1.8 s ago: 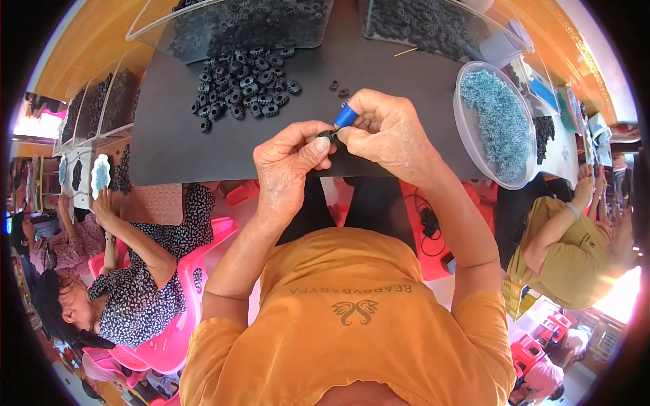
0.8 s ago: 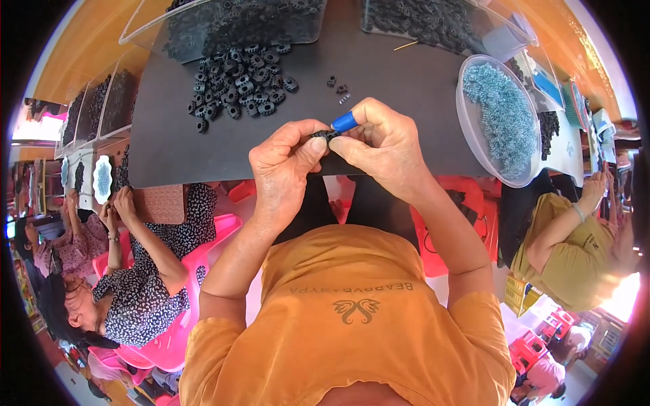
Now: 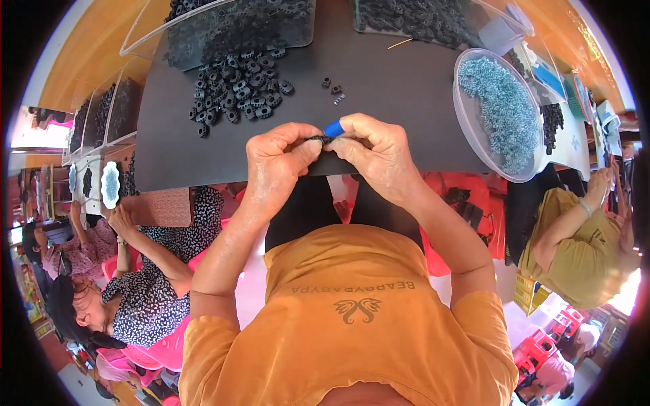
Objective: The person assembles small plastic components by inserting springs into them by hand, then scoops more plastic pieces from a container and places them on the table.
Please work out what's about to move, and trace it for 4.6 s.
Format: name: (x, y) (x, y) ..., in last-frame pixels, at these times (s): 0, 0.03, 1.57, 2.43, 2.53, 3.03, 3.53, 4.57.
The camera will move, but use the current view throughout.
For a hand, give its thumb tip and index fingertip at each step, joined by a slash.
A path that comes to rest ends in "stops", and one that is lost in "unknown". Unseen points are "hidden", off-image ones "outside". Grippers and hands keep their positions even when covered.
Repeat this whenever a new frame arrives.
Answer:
black oval plastic housing: hidden hidden hidden hidden hidden (296, 111) (296, 118) (315, 138)
small black plastic plunger: (326, 83) (326, 83) (326, 83) (326, 83) (326, 83) (326, 83) (324, 96) (321, 127)
left hand: (320, 143)/(323, 137) (318, 140)/(320, 134) outside (285, 94)/(293, 89) (290, 95)/(300, 88) (293, 112)/(303, 101) (298, 123)/(300, 107) (312, 135)/(312, 122)
right hand: (336, 144)/(337, 139) (337, 143)/(335, 136) (357, 125)/(350, 117) unknown

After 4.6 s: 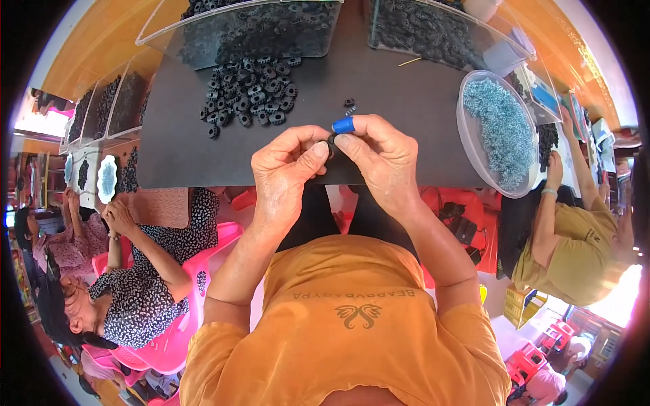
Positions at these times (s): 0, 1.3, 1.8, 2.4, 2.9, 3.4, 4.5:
black oval plastic housing: (329, 148) (326, 145) (333, 154) (311, 125) (303, 117) (318, 129) (341, 150)
small black plastic plunger: (333, 138) (335, 152) (340, 156) hidden hidden hidden hidden
left hand: (326, 145)/(326, 133) (321, 143)/(320, 132) (329, 152)/(331, 145) (310, 127)/(316, 123) (293, 117)/(304, 117) (309, 127)/(317, 125) (340, 151)/(344, 141)
right hand: (341, 139)/(342, 130) (344, 154)/(344, 144) (350, 156)/(352, 143) (349, 150)/(351, 142) (365, 118)/(366, 109) (363, 121)/(362, 116) (356, 146)/(359, 142)

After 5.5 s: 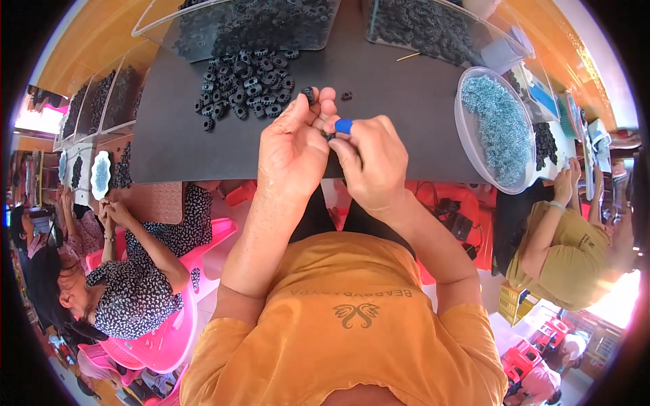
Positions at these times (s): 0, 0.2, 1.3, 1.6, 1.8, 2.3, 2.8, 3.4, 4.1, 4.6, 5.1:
black oval plastic housing: (308, 95) (303, 93) (333, 120) (343, 136) (345, 147) (339, 142) (341, 143) (337, 145) (322, 131) (322, 129) hidden
small black plastic plunger: (329, 136) (325, 129) (345, 134) (356, 133) (354, 140) (350, 143) (351, 142) (345, 143) (333, 132) hidden hidden
left hand: (296, 96)/(313, 94) (293, 93)/(308, 91) (328, 124)/(333, 114) (339, 137)/(343, 129) (344, 146)/(347, 136) (340, 144)/(344, 134) (339, 142)/(343, 133) (338, 146)/(342, 138) (324, 131)/(327, 126) (318, 131)/(316, 126) (330, 146)/(334, 136)
right hand: (336, 139)/(341, 129) (329, 134)/(342, 123) (349, 142)/(361, 129) (366, 135)/(376, 119) (365, 138)/(370, 126) (360, 144)/(360, 138) (360, 142)/(358, 135) (353, 145)/(360, 141) (349, 141)/(344, 128) (360, 136)/(359, 121) (375, 134)/(373, 124)

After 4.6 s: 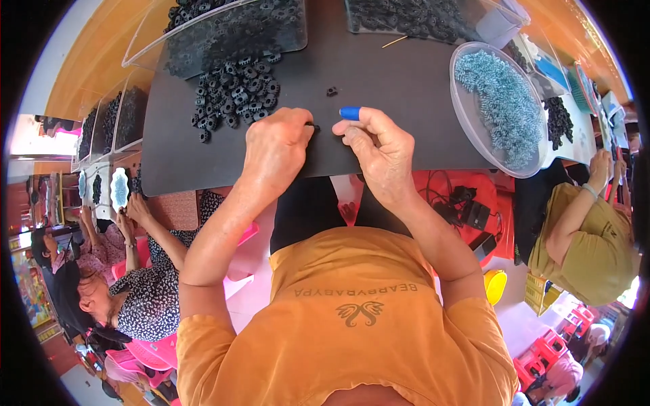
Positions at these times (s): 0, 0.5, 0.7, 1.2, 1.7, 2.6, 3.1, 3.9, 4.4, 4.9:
black oval plastic housing: hidden hidden hidden hidden hidden (296, 128) (326, 131) (332, 137) stops
left hand: (308, 129)/(306, 124) (322, 143)/(324, 132) (321, 141)/(324, 130) (364, 27)/(369, 15) (277, 39)/(284, 24) (288, 131)/(289, 122) (325, 137)/(324, 127) (333, 143)/(329, 131) stops
right hand: (350, 129)/(347, 114) (364, 126)/(360, 115) (365, 124)/(361, 112) (359, 134)/(354, 124) (361, 129)/(356, 119) (358, 104)/(358, 96) (463, 114)/(464, 109) (479, 128)/(486, 128) (473, 122)/(475, 112) (466, 117)/(472, 114)

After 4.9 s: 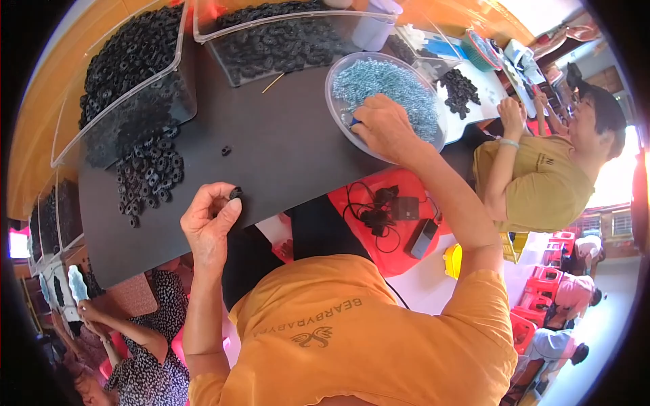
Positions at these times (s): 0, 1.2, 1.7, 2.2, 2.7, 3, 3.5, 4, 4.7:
small black plastic plunger: (225, 151) (225, 151) (225, 151) (229, 158) (229, 186) (234, 193) (237, 194) hidden hidden
black oval plastic housing: (236, 194) (240, 198) (216, 193) (219, 189) (227, 192) (231, 199) (234, 197) hidden hidden
left hand: (239, 200)/(232, 189) (242, 202)/(237, 188) (214, 195)/(215, 185) (217, 192)/(218, 182) (227, 195)/(227, 183) (232, 200)/(232, 191) (238, 200)/(239, 194) (222, 189)/(221, 184) (235, 197)/(233, 184)
right hand: (357, 128)/(362, 123) (244, 188)/(245, 185) (240, 144)/(236, 136) (240, 160)/(239, 150) (238, 183)/(230, 177) (244, 188)/(245, 187) (250, 190)/(253, 187) (261, 168)/(257, 162) (264, 167)/(259, 163)

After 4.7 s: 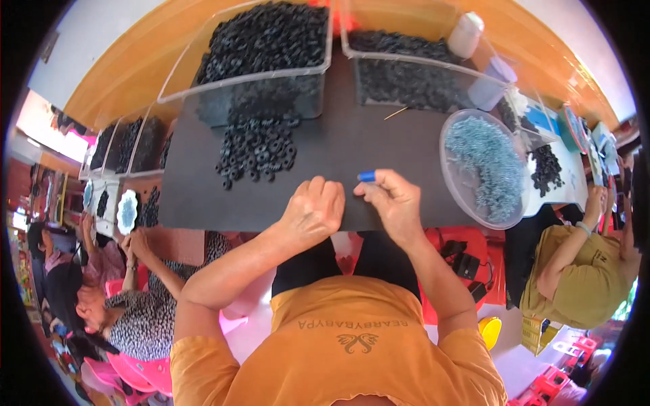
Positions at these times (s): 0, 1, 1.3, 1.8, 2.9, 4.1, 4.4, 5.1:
handful of black plastic pieces: hidden hidden hidden (256, 58) (257, 39) (305, 30) (314, 56) (333, 107)
left hand: (330, 202)/(333, 190) (254, 32)/(234, 38) (226, 50)/(216, 65) (244, 48)/(241, 67) (268, 35)/(250, 34) outside outside (346, 99)/(338, 110)
right hand: (366, 186)/(363, 180) (362, 190)/(359, 184) (337, 61)/(330, 54) (258, 48)/(279, 53) (252, 9)/(263, 19) outside outside/(352, 4) (357, 101)/(358, 108)

